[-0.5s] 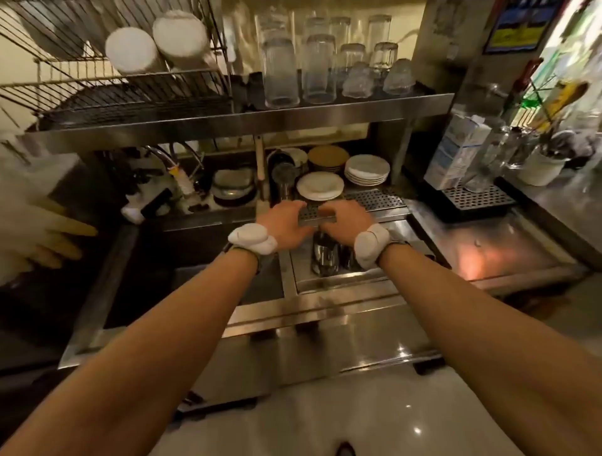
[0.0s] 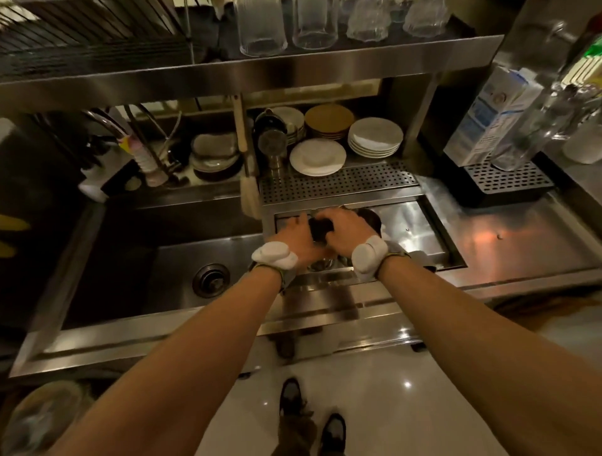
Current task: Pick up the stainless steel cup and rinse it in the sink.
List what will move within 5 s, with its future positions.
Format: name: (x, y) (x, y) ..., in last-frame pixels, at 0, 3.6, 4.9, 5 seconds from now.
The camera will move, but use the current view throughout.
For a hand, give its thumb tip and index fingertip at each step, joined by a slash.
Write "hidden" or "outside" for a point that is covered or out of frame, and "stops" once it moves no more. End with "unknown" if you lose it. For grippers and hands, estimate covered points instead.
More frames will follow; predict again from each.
small stainless steel cup with handle: (322, 241) (173, 200) (171, 215) (171, 216)
faucet lever handle: (106, 150) (97, 136) stops
left hand: (342, 252)/(318, 220) (118, 162)/(115, 152) (145, 214)/(154, 206) (152, 223)/(161, 215)
right hand: (330, 233)/(316, 219) (164, 217)/(180, 187) (163, 231)/(174, 200) (166, 231)/(175, 201)

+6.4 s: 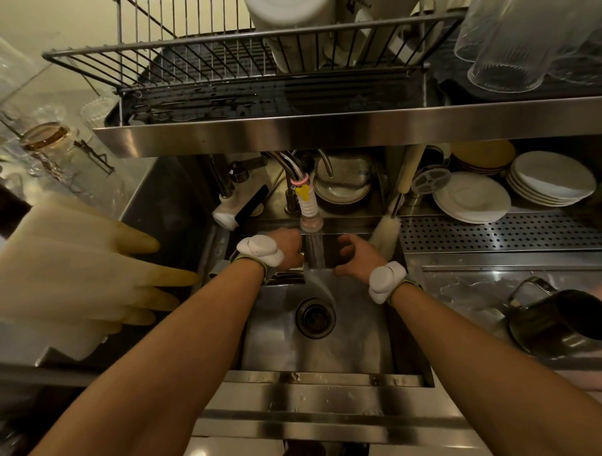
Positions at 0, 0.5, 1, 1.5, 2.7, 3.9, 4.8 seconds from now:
small stainless steel cup with handle: (286, 268) (307, 263) (325, 250) (325, 256) (316, 265) (291, 269) (286, 265)
left hand: (303, 257)/(292, 260) (295, 255)/(296, 262) (276, 243)/(274, 248) (275, 244)/(276, 247) (282, 253)/(288, 255) (299, 257)/(291, 268) (301, 251)/(293, 246)
right hand: (332, 272)/(339, 238) (325, 287)/(336, 243) (312, 268)/(330, 235) (313, 274)/(329, 240) (309, 280)/(323, 248) (326, 277)/(341, 245) (334, 272)/(339, 245)

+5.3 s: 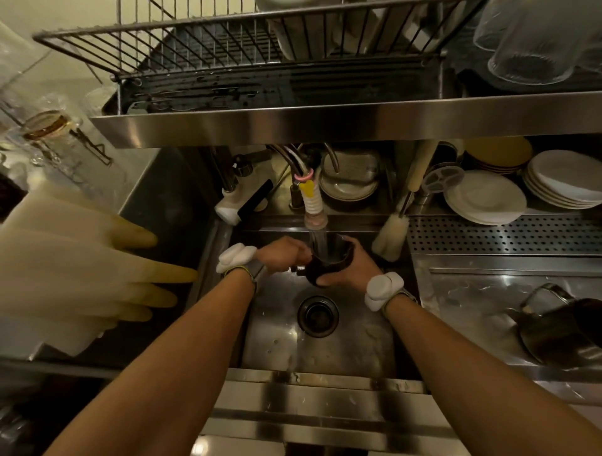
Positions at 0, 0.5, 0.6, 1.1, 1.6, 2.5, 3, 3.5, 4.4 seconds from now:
small stainless steel cup with handle: (327, 260) (319, 259) (324, 261) (317, 263) (318, 255) (324, 256) (311, 265) (293, 263) (300, 257)
left hand: (305, 259)/(307, 267) (277, 237)/(274, 243) (275, 239)/(274, 244) (270, 241)/(271, 247) (273, 245)/(274, 251) (288, 249)/(290, 257) (307, 250)/(303, 263) (302, 250)/(291, 254) (301, 246)/(292, 247)
right hand: (312, 284)/(333, 239) (309, 281)/(325, 244) (312, 280)/(328, 245) (307, 282)/(321, 248) (308, 274)/(324, 239) (312, 276)/(326, 241) (320, 285)/(341, 244) (333, 278)/(345, 248) (339, 278)/(348, 248)

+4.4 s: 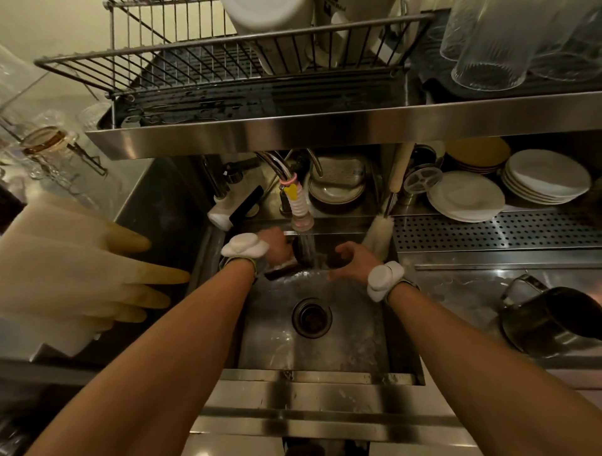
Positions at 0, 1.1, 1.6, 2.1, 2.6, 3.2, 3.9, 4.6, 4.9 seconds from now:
small stainless steel cup with handle: (290, 259) (304, 254) (318, 253) (310, 262) (312, 255) (287, 269) (279, 266) (314, 255) (318, 259)
left hand: (289, 248)/(282, 249) (265, 235)/(265, 243) (265, 234)/(266, 242) (268, 235)/(268, 247) (278, 238)/(278, 253) (289, 252)/(286, 266) (289, 243)/(280, 243) (292, 251)/(295, 267) (279, 237)/(279, 254)
right hand: (327, 277)/(336, 249) (293, 274)/(309, 242) (305, 271)/(322, 239) (301, 282)/(312, 246) (301, 274)/(318, 241) (320, 282)/(339, 248) (323, 272)/(337, 247) (300, 282)/(322, 243) (304, 276)/(326, 244)

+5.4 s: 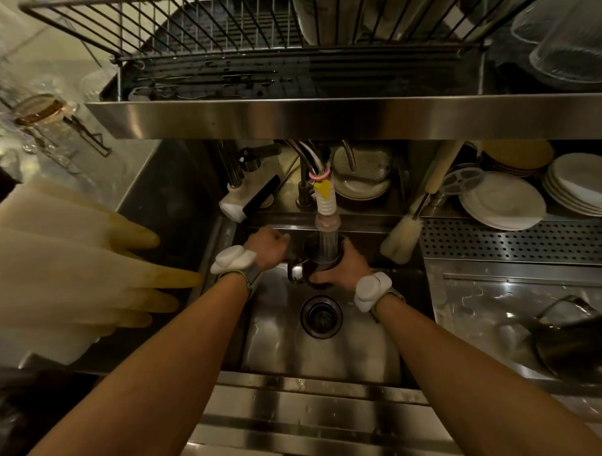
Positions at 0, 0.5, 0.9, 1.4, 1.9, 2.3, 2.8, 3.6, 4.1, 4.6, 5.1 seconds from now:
small stainless steel cup with handle: (322, 260) (338, 254) (325, 259) (333, 268) (300, 270) (262, 239) (326, 270) (331, 269) (322, 272) (322, 261) (316, 261)
left hand: (287, 233)/(284, 249) (292, 239)/(289, 252) (292, 242)/(289, 259) (326, 251)/(319, 269) (318, 252)/(306, 250) (306, 252)/(302, 249) (314, 249)/(320, 260) (307, 246)/(308, 262) (331, 248)/(332, 261) (342, 247)/(326, 258) (342, 257)/(314, 257)
right hand: (311, 279)/(329, 243) (326, 278)/(345, 239) (318, 281)/(332, 242) (326, 285)/(350, 244) (340, 283)/(355, 253) (343, 282)/(356, 257) (335, 289)/(356, 262) (332, 254)/(328, 271) (330, 248)/(321, 262) (349, 238)/(330, 255) (345, 255)/(351, 252)

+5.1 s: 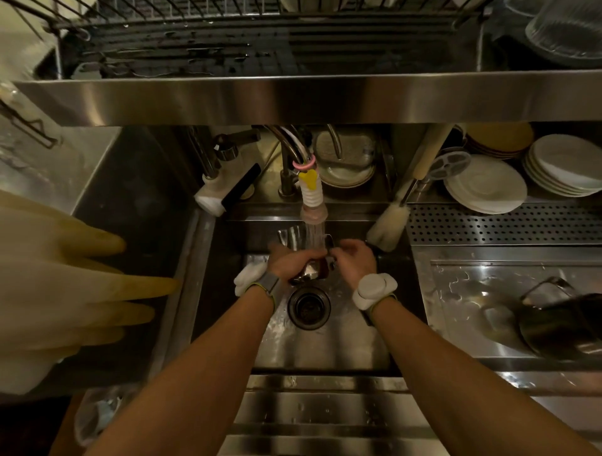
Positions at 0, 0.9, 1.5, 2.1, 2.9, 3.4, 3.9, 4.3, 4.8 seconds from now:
small stainless steel cup with handle: (303, 254) (323, 258) (319, 259) (314, 251) stops
left hand: (330, 249)/(301, 249) (278, 224)/(284, 247) (273, 228)/(277, 249) (292, 228)/(298, 250) (274, 224)/(294, 243) (311, 239)/(317, 251) (307, 235)/(308, 249) (319, 237)/(318, 241) (328, 252)/(319, 240)
right hand: (332, 246)/(339, 243) (303, 252)/(330, 242) (300, 254)/(321, 242) (309, 230)/(322, 239) (315, 240)/(318, 246) (329, 241)/(318, 247) (326, 241)/(315, 249) (335, 243)/(322, 247) (336, 250)/(326, 250)

